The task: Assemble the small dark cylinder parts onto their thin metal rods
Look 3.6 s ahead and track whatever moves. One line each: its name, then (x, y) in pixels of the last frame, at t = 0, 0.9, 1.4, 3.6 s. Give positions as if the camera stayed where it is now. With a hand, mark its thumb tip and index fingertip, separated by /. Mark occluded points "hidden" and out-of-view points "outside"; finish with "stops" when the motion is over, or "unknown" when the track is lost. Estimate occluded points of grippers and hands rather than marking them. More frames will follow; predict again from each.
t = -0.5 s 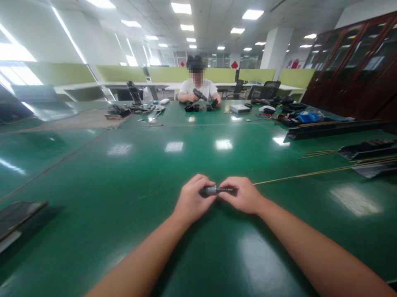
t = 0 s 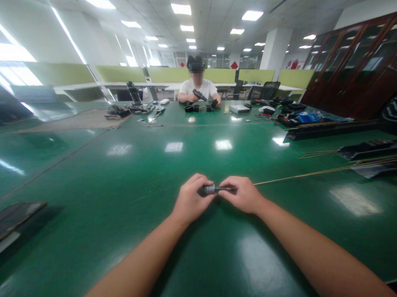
small dark metal cylinder part: (209, 190) (205, 187) (203, 185) outside
long thin brass rod: (310, 173) (312, 174) (313, 174) (320, 174)
left hand: (215, 191)/(213, 187) (211, 189)/(209, 184) (209, 188)/(207, 183) (192, 207)/(201, 200)
right hand: (221, 193)/(219, 191) (223, 189)/(222, 188) (224, 188)/(223, 186) (226, 184)/(226, 183)

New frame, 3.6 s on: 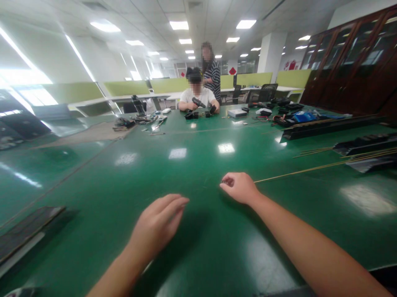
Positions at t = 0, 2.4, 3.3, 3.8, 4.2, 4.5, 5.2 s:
small dark metal cylinder part: (15, 293) (132, 203) (205, 189) stops
long thin brass rod: (307, 170) (306, 170) (293, 170) stops
left hand: (190, 205)/(197, 198) (142, 205)/(137, 196) (214, 197)/(212, 185) (215, 195)/(211, 187) (213, 194)/(210, 186) (211, 192)/(210, 185) (208, 192)/(208, 185)
right hand: (222, 184)/(222, 184) (222, 183)/(222, 184) (219, 193)/(213, 189) (216, 192)/(211, 188) (216, 191)/(211, 187) (216, 192)/(211, 187) (214, 197)/(212, 189)

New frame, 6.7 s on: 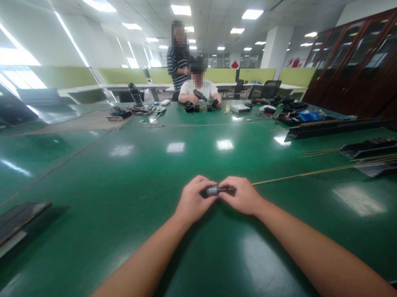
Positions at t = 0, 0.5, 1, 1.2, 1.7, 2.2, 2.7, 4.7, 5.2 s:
long thin brass rod: (308, 173) (310, 173) (310, 173) (310, 173) (310, 173) (311, 173) (311, 173) (325, 171) (326, 172)
right hand: (222, 194)/(218, 192) (223, 194)/(219, 191) (222, 194)/(219, 191) (223, 193)/(220, 191) (221, 193)/(220, 191) (222, 192)/(221, 189) (223, 191)/(222, 188) (228, 184)/(228, 181) (229, 184)/(228, 182)

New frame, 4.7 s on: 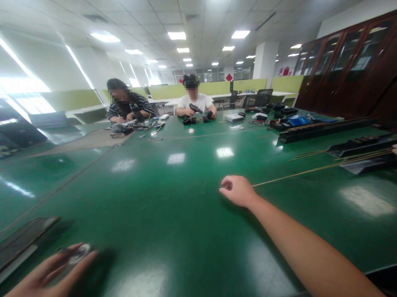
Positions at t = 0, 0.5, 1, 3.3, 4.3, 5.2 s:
small dark metal cylinder part: hidden hidden outside hidden (204, 189) (203, 188)
long thin brass rod: (306, 172) (306, 173) (305, 173) (299, 170) (289, 172) (289, 173)
right hand: (222, 190)/(222, 188) (222, 190)/(222, 188) (220, 191)/(221, 190) (215, 193)/(217, 194) (216, 197)/(213, 189) (218, 196)/(213, 189)

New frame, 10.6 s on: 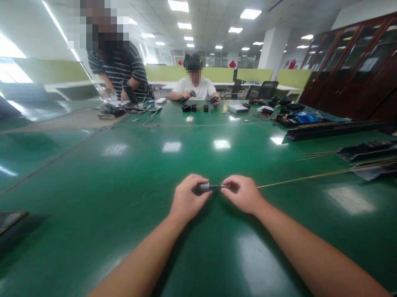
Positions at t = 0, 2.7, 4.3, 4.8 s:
small dark metal cylinder part: (204, 187) outside outside hidden
long thin brass rod: (310, 177) (328, 177) stops
left hand: (210, 191)/(209, 184) (137, 229)/(136, 216) unknown

